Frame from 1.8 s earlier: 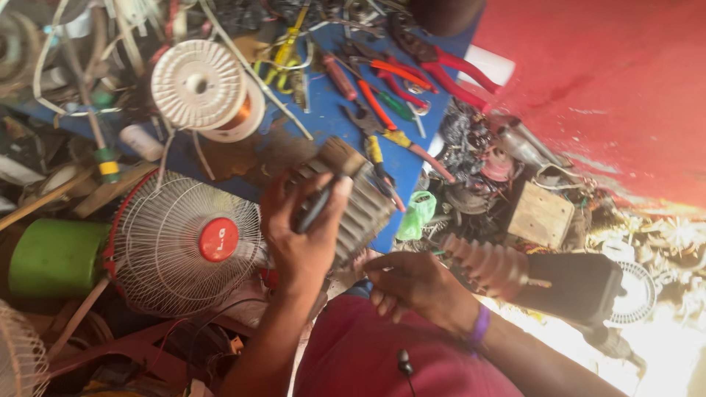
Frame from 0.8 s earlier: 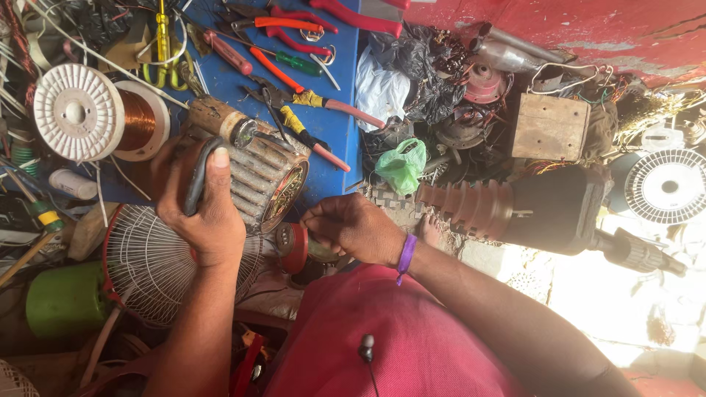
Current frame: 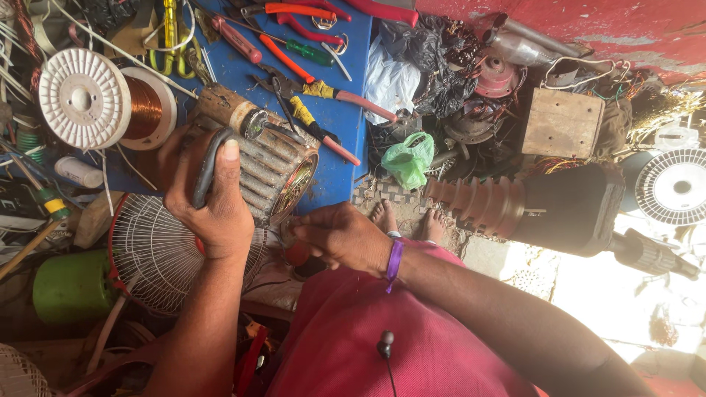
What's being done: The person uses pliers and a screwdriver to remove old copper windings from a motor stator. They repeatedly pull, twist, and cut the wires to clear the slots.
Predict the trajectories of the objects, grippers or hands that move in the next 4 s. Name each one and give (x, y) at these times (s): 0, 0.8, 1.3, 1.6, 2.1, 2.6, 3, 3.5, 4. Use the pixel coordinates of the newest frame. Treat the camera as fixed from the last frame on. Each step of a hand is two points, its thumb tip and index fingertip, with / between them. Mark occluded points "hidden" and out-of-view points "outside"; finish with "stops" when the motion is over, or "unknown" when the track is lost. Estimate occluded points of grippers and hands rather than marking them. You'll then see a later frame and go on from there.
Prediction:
ribbed motor stator with copper windings: (263, 163) (262, 162) (277, 183) (274, 171) (270, 169) (262, 173) (235, 176) (218, 157) (229, 167)
orange-handled cutting pliers: (276, 30) (276, 30) (276, 30) (276, 30) (276, 30) (276, 30) (276, 30) (295, 3) (251, 68)
green-handled screwdriver: (301, 50) (301, 50) (301, 50) (301, 50) (301, 50) (301, 50) (301, 50) (339, 69) hidden
left hand: (231, 148)/(222, 133) (232, 145)/(225, 131) (251, 159)/(239, 141) (250, 159)/(240, 142) (249, 156)/(239, 139) (231, 152)/(220, 142) (172, 115)/(180, 114) (133, 127)/(141, 114) (165, 165)/(166, 152)
right hand: (299, 233)/(292, 238) (346, 199)/(341, 207) (355, 240)/(345, 242) (362, 220)/(352, 229) (330, 214)/(324, 238) (334, 274)/(320, 259) (334, 68)/(326, 35) (322, 39)/(321, 30) (297, 72)/(279, 69)

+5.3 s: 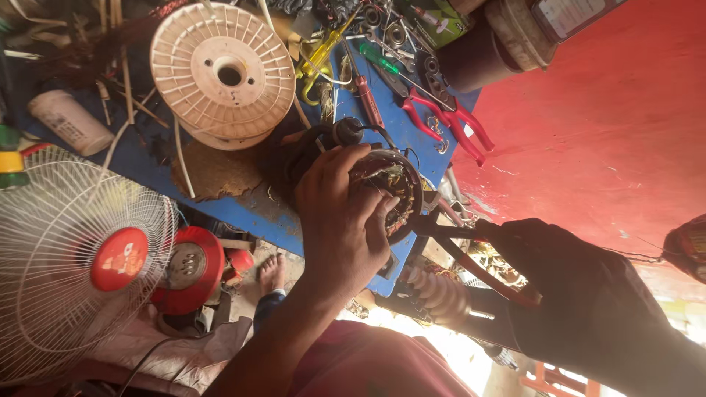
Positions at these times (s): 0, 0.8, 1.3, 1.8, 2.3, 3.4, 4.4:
ribbed motor stator with copper windings: (375, 190) (375, 185) (376, 189) (380, 187) (377, 182) (418, 216) (357, 214)
orange-handled cutting pliers: (463, 248) (455, 229) (454, 218) (469, 216) (462, 212) (456, 170) (417, 149)
left hand: (390, 201)/(385, 194) (395, 203)/(389, 194) (389, 200)/(381, 200) (388, 202)/(383, 197) (383, 198)/(380, 193) (420, 196)/(418, 191) (416, 116)/(381, 116)
right hand: (485, 297)/(480, 227) (498, 288)/(500, 223) (537, 265)/(489, 197) (577, 251)/(495, 184) (567, 282)/(504, 191) (463, 206)/(483, 160) (439, 196)/(482, 147)

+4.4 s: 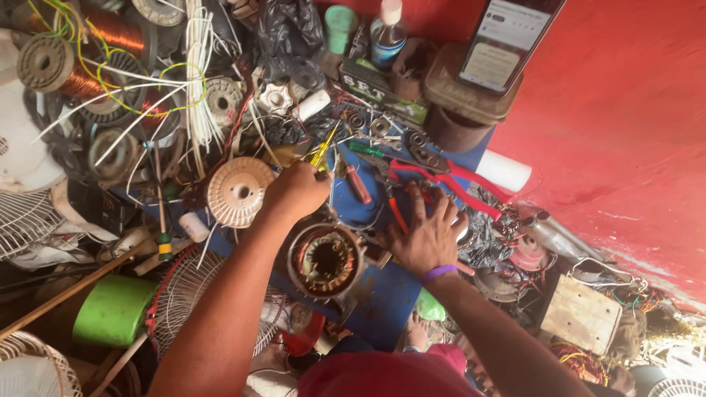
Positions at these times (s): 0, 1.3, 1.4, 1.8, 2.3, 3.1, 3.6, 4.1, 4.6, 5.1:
ribbed motor stator with copper windings: (325, 259) (325, 259) (325, 259) (325, 259) (325, 259) (325, 259) (316, 248) (314, 243) (316, 245) (317, 249)
pliers with yellow-taped pink handles: (348, 258) (348, 258) (348, 258) (348, 258) (348, 258) (348, 258) (369, 258) (351, 277) (325, 256) (390, 280)
small grey-green strip: (317, 171) (234, 225) (240, 232) (263, 272) (275, 271) (350, 314) stops
left hand: (331, 176)/(316, 181) (218, 234)/(216, 217) (231, 248)/(226, 228) (258, 270)/(247, 252) (250, 277)/(253, 257) (294, 287)/(305, 272) (314, 269)/(313, 265) (313, 271)/(313, 263) (311, 273)/(312, 263) (302, 269)/(298, 254)
right hand: (390, 230)/(415, 183) (317, 254)/(320, 243) (318, 252)/(318, 245) (309, 241)/(314, 240) (393, 230)/(400, 232) (399, 292)/(391, 259) (406, 285)/(401, 255) (425, 296)/(401, 269) (398, 253)/(393, 239) (422, 291)/(414, 288)

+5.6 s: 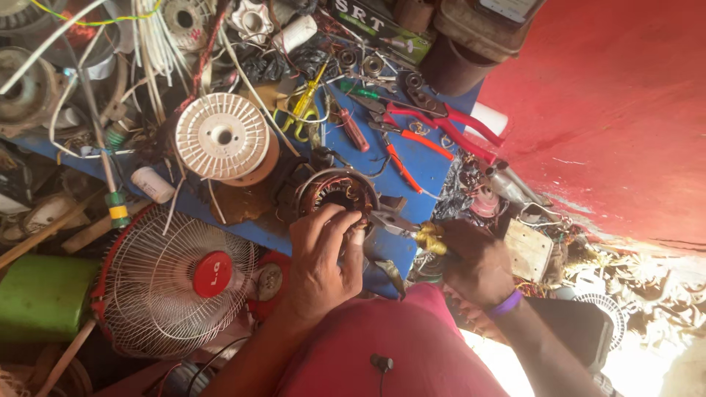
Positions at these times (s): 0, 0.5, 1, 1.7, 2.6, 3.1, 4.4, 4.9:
pliers with yellow-taped pink handles: (427, 236) (451, 224) (441, 217) (443, 236) (466, 236) (467, 239) (414, 202) (417, 206)
left hand: (358, 235)/(355, 211) (368, 226)/(364, 219) (364, 223)/(361, 213) (347, 221)/(349, 204) (351, 204)/(345, 202) (354, 203)/(346, 204) (357, 207)/(356, 196) (353, 216)/(352, 208)
right hand: (448, 255)/(435, 236) (479, 239)/(454, 213) (476, 223)/(467, 209) (438, 244)/(436, 253) (503, 282)/(469, 234) (495, 284)/(469, 240) (420, 222)/(418, 196) (412, 123)/(407, 113)

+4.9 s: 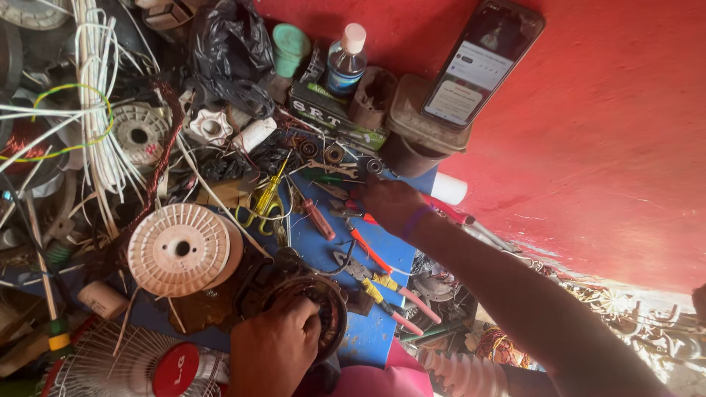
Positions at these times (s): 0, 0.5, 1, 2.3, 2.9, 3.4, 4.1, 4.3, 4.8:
red-handled long-nose pliers: (355, 201) (369, 199) (379, 266) (333, 287) (477, 215) (395, 283) (339, 306) (341, 306) (347, 306)
left hand: (315, 317)/(313, 307) (320, 318)/(317, 314) (324, 317)/(319, 318) (326, 315)/(310, 292) (327, 306)/(313, 279) (319, 306)/(312, 309) (318, 310)/(313, 315) (318, 308)/(314, 314) (317, 309)/(311, 309)
right hand: (367, 203)/(362, 193) (375, 214)/(354, 189) (418, 287)/(394, 258) (375, 256)/(371, 237) (414, 252)/(394, 226) (434, 296)/(410, 262) (400, 304)/(381, 270) (403, 309)/(386, 282) (399, 285)/(399, 277)

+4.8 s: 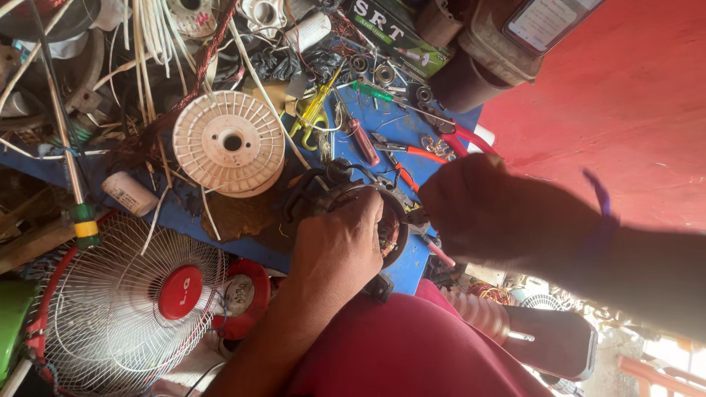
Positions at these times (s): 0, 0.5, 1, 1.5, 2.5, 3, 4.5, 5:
red-handled long-nose pliers: (424, 215) (478, 204) (505, 202) (413, 179) stops
left hand: (377, 220)/(372, 217) (381, 219)/(376, 208) (384, 215)/(382, 201) (378, 208)/(378, 210) (371, 211)/(377, 200) (378, 216)/(383, 205) (379, 216)/(380, 206) (382, 205)/(375, 210)
right hand: (480, 201)/(485, 192) (517, 211)/(515, 198) (531, 248)/(506, 205) (430, 207)/(424, 173) (394, 221)/(394, 205) (398, 224)/(387, 209) (401, 229)/(408, 216) (393, 227)/(396, 212)

